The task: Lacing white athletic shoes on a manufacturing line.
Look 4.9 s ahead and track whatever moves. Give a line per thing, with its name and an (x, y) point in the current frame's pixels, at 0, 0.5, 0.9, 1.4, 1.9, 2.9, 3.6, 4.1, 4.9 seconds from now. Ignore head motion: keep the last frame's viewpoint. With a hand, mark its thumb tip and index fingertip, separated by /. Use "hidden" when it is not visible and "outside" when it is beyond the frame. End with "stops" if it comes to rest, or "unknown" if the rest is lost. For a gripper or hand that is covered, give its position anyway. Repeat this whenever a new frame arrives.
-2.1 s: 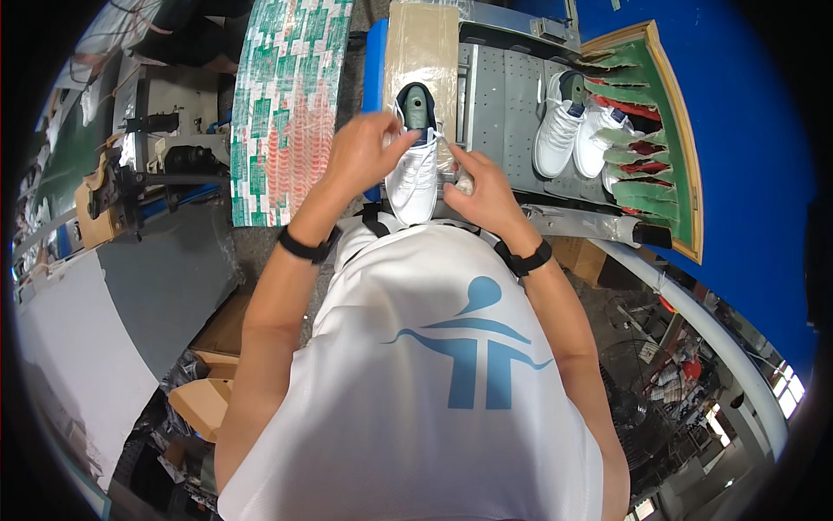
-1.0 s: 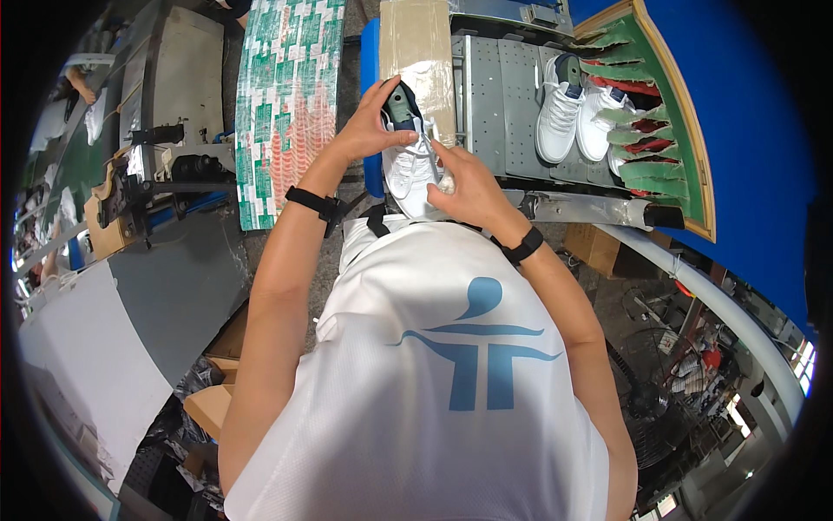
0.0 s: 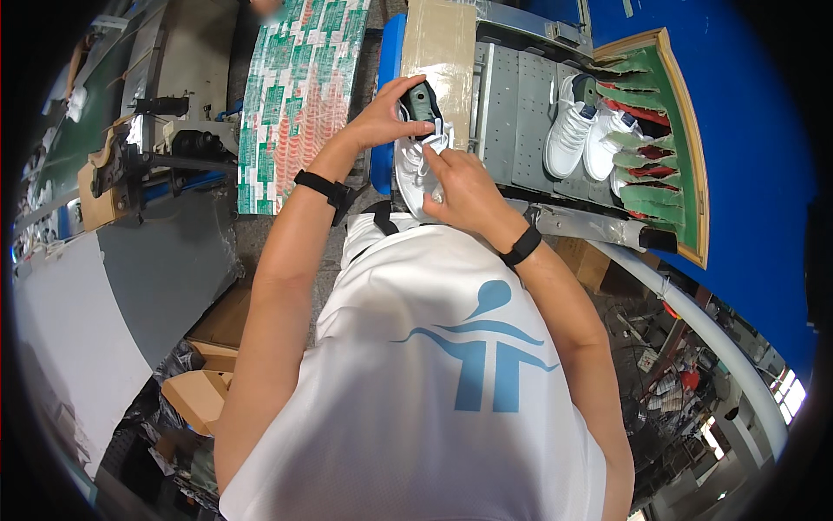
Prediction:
white athletic shoe: (419, 150) (419, 149) (424, 150) (406, 146) (332, 112) (342, 67) hidden hidden hidden
white athletic shoe: (570, 126) (570, 126) (570, 126) (570, 126) (570, 126) (539, 118) (445, 139) (438, 144) (436, 144)
small lacing hook tool: (436, 191) (449, 199) (455, 196) (461, 177) (495, 221) (561, 238) (451, 180) (462, 163) (462, 175)
left hand: (432, 132)/(424, 78) (428, 130)/(420, 78) (427, 130)/(421, 80) (370, 125)/(362, 90) (327, 118)/(310, 95) (528, 111)/(522, 98) (340, 83)/(349, 79) (464, 116)/(467, 82) (454, 126)/(431, 65)
right hand: (430, 195)/(429, 149) (444, 203)/(439, 156) (448, 206)/(448, 163) (449, 185)/(456, 151) (485, 230)/(493, 200) (562, 243)/(557, 226) (443, 190)/(449, 138) (448, 173)/(447, 142) (457, 183)/(463, 137)

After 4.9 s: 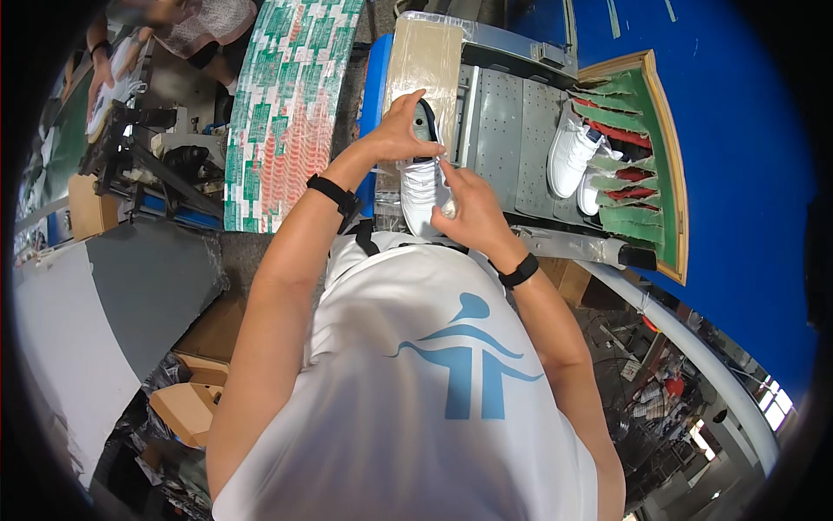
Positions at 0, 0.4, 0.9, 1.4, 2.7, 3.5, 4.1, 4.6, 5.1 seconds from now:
white athletic shoe: (422, 172) (423, 173) (424, 174) (426, 173) (424, 172) (423, 172) (428, 175) (398, 178) (289, 126)
small lacing hook tool: (446, 204) (492, 230) (468, 254) (482, 238) (437, 221) (436, 232) (448, 222) (472, 220) (482, 259)
left hand: (440, 153)/(420, 91) (428, 145)/(419, 92) (430, 147)/(422, 95) (430, 146)/(423, 95) (436, 147)/(426, 93) (423, 148)/(421, 94) (436, 148)/(430, 95) (375, 161)/(370, 142) (287, 130)/(278, 97)
right hand: (441, 212)/(448, 166) (482, 237)/(491, 198) (459, 260)/(465, 214) (473, 252)/(470, 209) (432, 229)/(434, 184) (427, 242)/(429, 200) (442, 229)/(451, 189) (457, 229)/(470, 195) (472, 262)/(485, 238)

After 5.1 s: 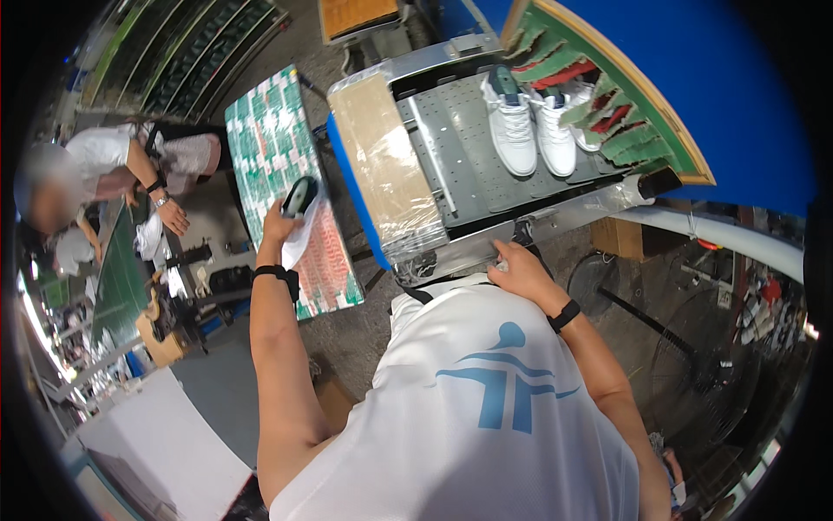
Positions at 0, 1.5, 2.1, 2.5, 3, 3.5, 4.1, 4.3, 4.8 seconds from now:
white athletic shoe: (510, 124) (406, 201) (398, 208) (401, 209) (402, 206) (395, 208) (401, 205) stops
small lacing hook tool: (501, 263) (456, 230) (419, 218) (454, 241) (447, 225) (448, 208) (457, 257) (446, 222) (460, 222)
left hand: (302, 222)/(284, 198) (372, 186)/(353, 180) (408, 177)/(390, 137) (412, 178)/(395, 136) (408, 194)/(402, 209) (414, 239)/(404, 243) (416, 179)/(399, 140) stops
right hand: (491, 270)/(497, 242) (448, 242)/(436, 202) (407, 230)/(407, 199) (444, 258)/(435, 219) (434, 242)/(427, 202) (437, 221)/(430, 185) (449, 264)/(443, 223) (439, 228)/(436, 192) (448, 237)/(442, 200)

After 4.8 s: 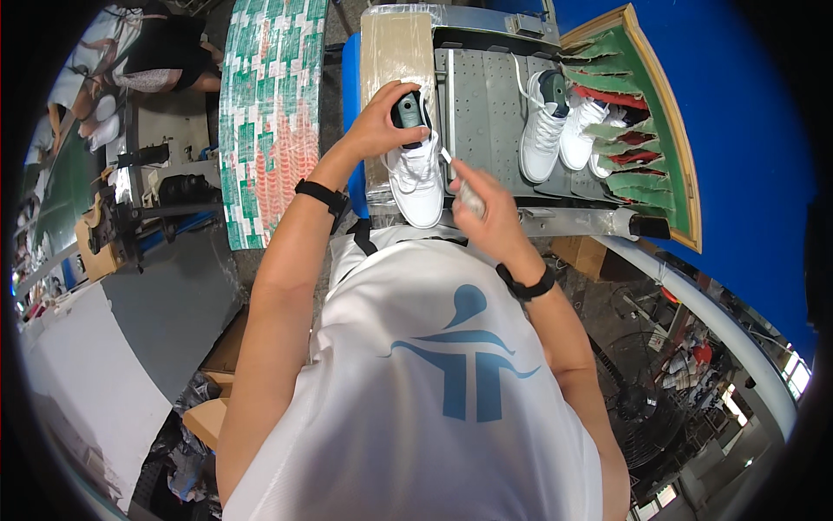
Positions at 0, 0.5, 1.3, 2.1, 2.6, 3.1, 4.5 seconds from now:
white athletic shoe: (414, 160) (413, 162) (415, 162) (416, 162) (414, 162) (415, 163) (277, 123)
small lacing hook tool: (469, 198) (495, 243) (452, 189) (438, 208) (456, 227) (433, 217) (500, 244)
left hand: (424, 135)/(416, 86) (421, 135)/(415, 87) (422, 135)/(414, 87) (427, 135)/(418, 86) (426, 135)/(418, 87) (421, 140)/(415, 89) (327, 110)/(316, 82)
right hand: (453, 210)/(455, 168) (492, 256)/(491, 227) (438, 197)/(440, 158) (430, 210)/(435, 166) (444, 234)/(446, 190) (427, 224)/(428, 182) (492, 247)/(502, 220)

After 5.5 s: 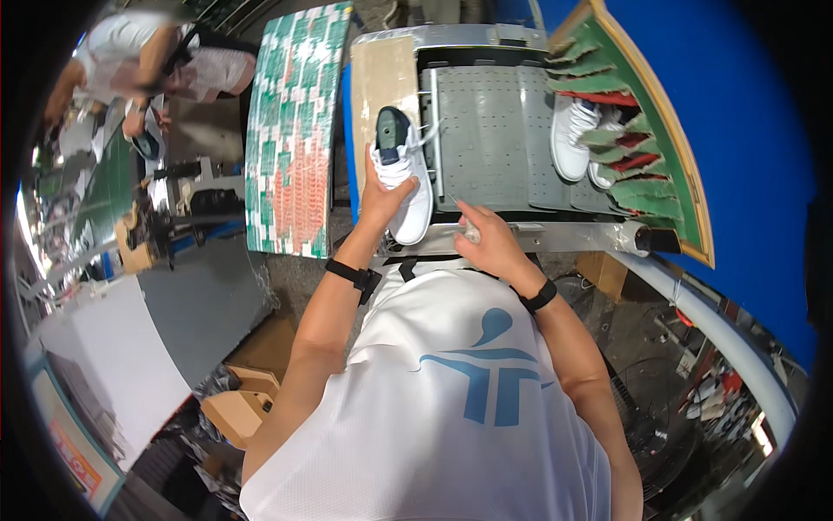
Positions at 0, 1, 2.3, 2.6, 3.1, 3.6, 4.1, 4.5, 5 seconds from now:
white athletic shoe: (402, 176) (380, 186) (380, 191) (380, 190) (379, 193) (379, 191) (375, 193) (372, 190) (362, 192)
small lacing hook tool: (470, 232) (410, 201) (420, 210) (425, 245) (456, 246) (431, 211) (423, 250) (392, 232) (408, 241)
left hand: (415, 182)/(372, 146) (365, 163)/(361, 162) (407, 173)/(381, 115) stops
right hand: (457, 239)/(461, 203) (397, 205)/(396, 183) (407, 218)/(412, 179) (418, 246)/(422, 201) (449, 249)/(450, 209) (417, 217)/(418, 181) (413, 255)/(415, 210) (384, 240)/(386, 199) (402, 244)/(399, 204)

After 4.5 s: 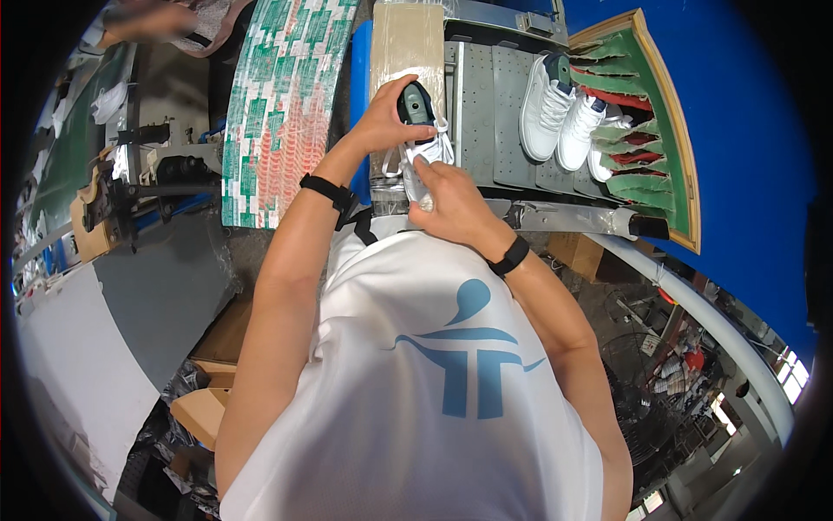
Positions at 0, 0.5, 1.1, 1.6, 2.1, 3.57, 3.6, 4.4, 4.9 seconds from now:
white athletic shoe: (424, 150) (405, 152) (386, 154) (310, 88) (289, 29) hidden hidden hidden hidden
white athletic shoe: (547, 111) (547, 111) (547, 111) (547, 111) (567, 107) (417, 147) stops
small lacing hook tool: (424, 199) (440, 210) (479, 205) (503, 242) (556, 256) hidden hidden (450, 173) (460, 193)
right hand: (416, 207)/(419, 163) (433, 212)/(432, 170) (469, 210)/(473, 184) (496, 244)/(505, 220) (548, 256)/(558, 237) (409, 185)/(417, 135) (407, 188)/(415, 136) (440, 178)/(449, 138) (446, 201)/(454, 158)

